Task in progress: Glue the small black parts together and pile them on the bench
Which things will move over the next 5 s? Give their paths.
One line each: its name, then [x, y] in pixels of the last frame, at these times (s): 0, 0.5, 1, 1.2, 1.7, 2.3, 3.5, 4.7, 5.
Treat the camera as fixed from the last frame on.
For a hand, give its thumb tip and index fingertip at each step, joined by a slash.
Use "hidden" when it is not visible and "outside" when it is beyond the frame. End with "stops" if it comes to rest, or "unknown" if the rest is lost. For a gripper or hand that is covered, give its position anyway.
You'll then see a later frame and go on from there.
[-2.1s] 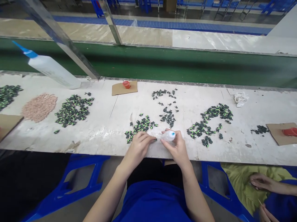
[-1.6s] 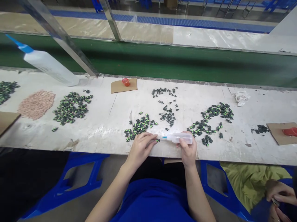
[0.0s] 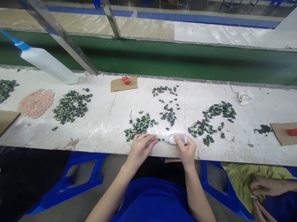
small clear glue bottle with blue nozzle: [177, 139] [178, 139] [158, 129] [156, 131] stops
small black and green part: [159, 140] [159, 140] [157, 142] [154, 141] [152, 143] [160, 144] [161, 145] [163, 152] [164, 151]
tiny black part: hidden hidden hidden hidden [167, 130] [168, 138] [163, 144] [164, 151] hidden
left hand: [156, 140]/[157, 137] [155, 140]/[157, 137] [156, 140]/[158, 140] [151, 141]/[155, 141] [148, 144]/[152, 142] [158, 145]/[160, 142] [160, 147]/[163, 143] [156, 149]/[166, 150] [158, 151]/[167, 150]
right hand: [175, 136]/[174, 141] [178, 136]/[177, 141] [155, 134]/[164, 129] [153, 135]/[159, 126] [168, 130]/[166, 129] [170, 140]/[164, 137] [164, 148]/[159, 145] [162, 153]/[162, 153] [164, 152]/[163, 153]

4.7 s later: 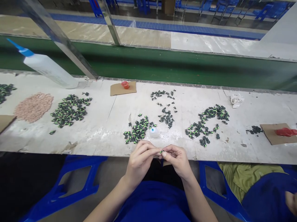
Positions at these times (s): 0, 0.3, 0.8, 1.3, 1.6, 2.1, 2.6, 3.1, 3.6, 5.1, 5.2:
small clear glue bottle with blue nozzle: [155, 133] [155, 133] [155, 133] [165, 134] [179, 139] [174, 140] [173, 139] [173, 139] [173, 139] [157, 132] [157, 132]
small black and green part: hidden hidden hidden hidden [158, 142] [156, 142] [156, 142] [156, 142] [156, 142] [151, 148] [151, 147]
left hand: [155, 150]/[164, 150] [157, 151]/[166, 150] [145, 129]/[147, 129] [148, 131]/[153, 130] [156, 142]/[157, 142] [152, 141]/[155, 139] [152, 141]/[155, 139] [153, 141]/[155, 140] [153, 142]/[154, 140] [147, 149]/[151, 147] [146, 149]/[151, 145]
right hand: [161, 153]/[161, 154] [163, 152]/[162, 153] [185, 136]/[193, 127] [158, 137]/[162, 131] [174, 141]/[176, 136] [173, 136]/[173, 142] [171, 136]/[171, 141] [171, 135]/[172, 141] [171, 136]/[172, 142] [177, 113]/[174, 115] [178, 113]/[175, 116]

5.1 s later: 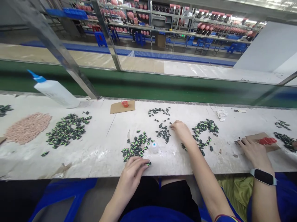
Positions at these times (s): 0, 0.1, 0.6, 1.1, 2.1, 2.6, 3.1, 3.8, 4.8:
small black and green part: [149, 163] [149, 163] [156, 168] [160, 168] [155, 164] [156, 156] [160, 158] [164, 159] hidden
tiny black part: [171, 126] [172, 126] [173, 144] [170, 159] [156, 162] [157, 155] [161, 158] [165, 158] hidden
left hand: [145, 165]/[149, 162] [144, 165]/[149, 161] [153, 170]/[156, 168] [159, 171]/[161, 168] [153, 167]/[158, 163] [155, 160]/[158, 156] [157, 162]/[160, 160] [157, 160]/[165, 156] [142, 148]/[144, 146]
right hand: [172, 128]/[169, 129] [173, 128]/[170, 130] [175, 146]/[171, 146] [171, 158]/[172, 156] [158, 166]/[153, 162] [160, 160]/[155, 156] [162, 162]/[162, 160] [163, 160]/[162, 152] [170, 149]/[173, 141]

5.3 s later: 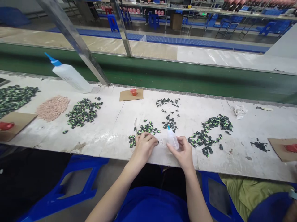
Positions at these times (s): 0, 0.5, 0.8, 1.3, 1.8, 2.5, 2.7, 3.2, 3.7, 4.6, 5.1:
small clear glue bottle with blue nozzle: [172, 139] [178, 143] [176, 143] [176, 143] [176, 143] [185, 140] [183, 137] [183, 135] stops
small black and green part: [157, 142] [159, 144] [160, 144] [160, 144] [160, 144] [160, 144] [159, 144] [159, 144] [159, 144] [162, 145] [165, 149]
tiny black part: hidden hidden hidden hidden hidden hidden hidden hidden [166, 128] [163, 144] [167, 147]
left hand: [155, 141]/[158, 143] [157, 143]/[158, 142] [157, 143]/[158, 143] [157, 143]/[158, 143] [157, 143]/[158, 143] [157, 143]/[159, 143] [158, 132]/[162, 132] [162, 128]/[164, 130] [163, 128]/[165, 130] [159, 144]/[163, 144] [163, 148]/[167, 148]
right hand: [168, 144]/[173, 141] [177, 141]/[178, 146] [176, 140]/[176, 145] [175, 141]/[176, 146] [176, 141]/[177, 146] [185, 141]/[187, 143] [180, 139]/[190, 139] [174, 143]/[181, 140] [169, 140]/[167, 137] [164, 145]/[162, 143] [167, 149]/[166, 148]

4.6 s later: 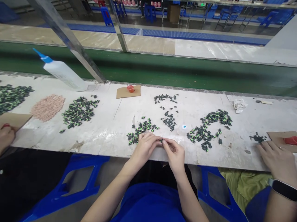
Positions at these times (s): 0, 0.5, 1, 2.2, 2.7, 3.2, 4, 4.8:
small clear glue bottle with blue nozzle: [182, 130] [182, 130] [182, 130] [182, 130] [182, 137] [181, 138] [178, 139] [178, 140]
small black and green part: [161, 142] [165, 145] [168, 145] hidden hidden hidden hidden hidden
tiny black part: [162, 140] [166, 143] [169, 145] hidden hidden hidden hidden hidden
left hand: [158, 140]/[162, 140] [162, 145]/[166, 144] [165, 148]/[169, 147] [153, 131]/[152, 130] [157, 142]/[160, 139] [157, 141]/[158, 135] stops
right hand: [163, 142]/[162, 140] [166, 145]/[165, 145] [169, 148]/[170, 141] [190, 138]/[196, 132] [177, 140]/[182, 137] [177, 137]/[177, 138] [175, 138]/[173, 139] [175, 137]/[174, 140]

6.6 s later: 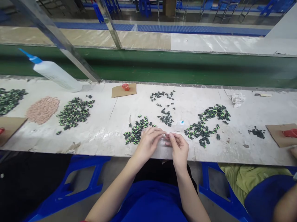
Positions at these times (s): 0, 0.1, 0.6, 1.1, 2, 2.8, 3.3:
small black and green part: [158, 137] [158, 137] [161, 139] [162, 140] [163, 142] stops
tiny black part: [167, 134] [170, 134] [165, 138] [164, 139] [165, 141] [166, 145] [167, 143]
left hand: [161, 135]/[166, 135] [158, 137]/[160, 134] [157, 138]/[160, 137] [159, 139]/[162, 140] [161, 144]/[165, 143] [163, 148]/[167, 147] [161, 143]/[164, 144]
right hand: [171, 134]/[169, 135] [172, 134]/[169, 134] [165, 140]/[163, 137] [164, 141]/[162, 140] [167, 145]/[163, 145] [166, 147]/[164, 141] [165, 145]/[166, 141]

